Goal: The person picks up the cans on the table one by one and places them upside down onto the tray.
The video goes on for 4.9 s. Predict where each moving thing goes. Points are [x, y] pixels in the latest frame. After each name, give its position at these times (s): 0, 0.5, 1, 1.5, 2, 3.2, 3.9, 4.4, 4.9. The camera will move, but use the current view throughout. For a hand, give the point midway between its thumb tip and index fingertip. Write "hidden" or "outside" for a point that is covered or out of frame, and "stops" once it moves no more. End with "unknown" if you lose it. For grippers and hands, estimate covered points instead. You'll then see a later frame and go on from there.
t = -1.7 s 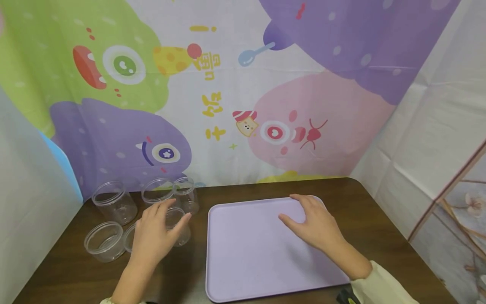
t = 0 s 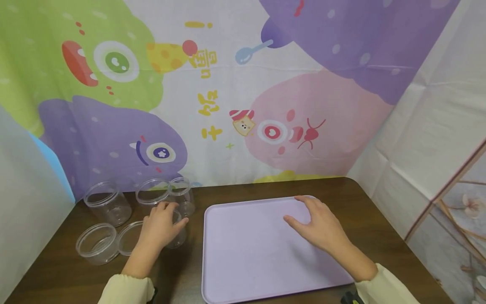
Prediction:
small narrow clear plastic can: [173, 227] [173, 227] [175, 223] [183, 219] [186, 219] [199, 219] [207, 218] [213, 215] [218, 216]
left hand: [183, 208] [183, 211] [183, 205] [183, 201] [184, 200] [193, 201] [198, 201] [201, 199] [205, 200]
right hand: [285, 204] [285, 205] [285, 205] [285, 204] [286, 204] [284, 198] [281, 198] [279, 197] [276, 196]

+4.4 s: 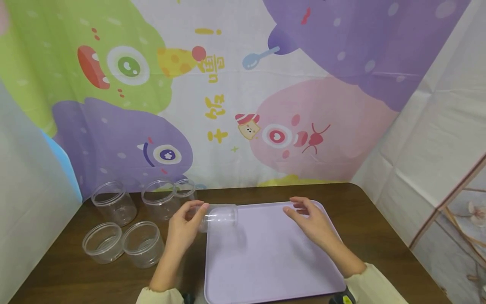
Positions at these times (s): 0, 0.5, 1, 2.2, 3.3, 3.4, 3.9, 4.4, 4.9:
small narrow clear plastic can: [217, 217] [222, 218] [228, 216] [240, 217] [253, 218] [254, 218] [254, 219] [255, 218] [258, 217]
left hand: [205, 201] [210, 202] [214, 202] [225, 201] [238, 203] stops
right hand: [282, 201] [280, 199] [276, 198] [265, 200] [258, 202] stops

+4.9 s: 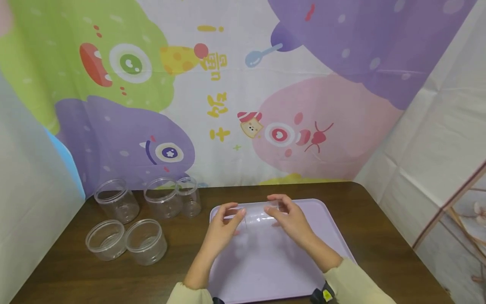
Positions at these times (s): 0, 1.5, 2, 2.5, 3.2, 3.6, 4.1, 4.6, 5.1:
small narrow clear plastic can: [260, 215] [291, 223] [297, 221] [302, 219] [305, 214] [308, 211] [310, 210] stops
left hand: [240, 205] [199, 209] [177, 212] [166, 217] stops
right hand: [262, 201] [284, 207] [290, 207] [293, 204] [296, 199] [298, 196] stops

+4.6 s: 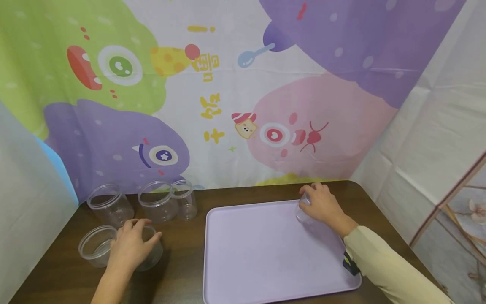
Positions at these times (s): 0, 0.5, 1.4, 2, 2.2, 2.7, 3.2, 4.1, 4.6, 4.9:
wide clear plastic can: [142, 247] [142, 247] [142, 247] [142, 247] [142, 247] [142, 247] [142, 247] [145, 241] [149, 236] [150, 234]
left hand: [159, 224] [159, 223] [160, 224] [160, 224] [160, 224] [160, 224] [160, 225] [156, 218] [150, 211] [149, 208]
right hand: [297, 196] [297, 196] [295, 195] [293, 194] [292, 193] [292, 192] [293, 191] [294, 189] [301, 185] [306, 185]

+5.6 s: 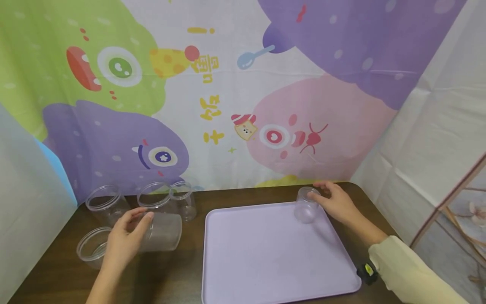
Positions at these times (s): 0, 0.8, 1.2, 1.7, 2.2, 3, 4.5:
wide clear plastic can: [157, 231] [161, 228] [163, 228] [172, 227] [180, 225] [192, 222] [213, 220]
left hand: [152, 207] [151, 205] [153, 206] [162, 205] [169, 204] [180, 202] [199, 201]
right hand: [306, 187] [303, 188] [299, 190] [294, 190] [288, 192] [279, 194] [266, 199]

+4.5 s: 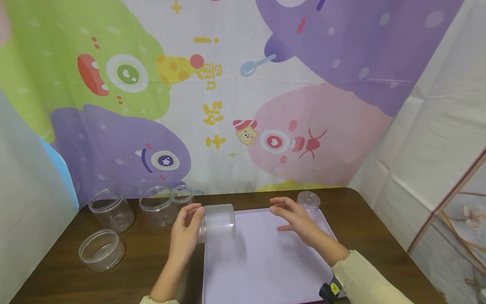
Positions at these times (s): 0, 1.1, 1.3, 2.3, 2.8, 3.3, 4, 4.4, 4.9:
wide clear plastic can: [215, 223] [228, 223] [230, 223] [241, 226] [244, 225] [247, 223] [251, 223] stops
left hand: [201, 204] [213, 205] [215, 205] [224, 207] [226, 206] [229, 205] [232, 207] stops
right hand: [267, 202] [258, 205] [256, 206] [251, 209] [249, 208] [248, 204] [251, 204] stops

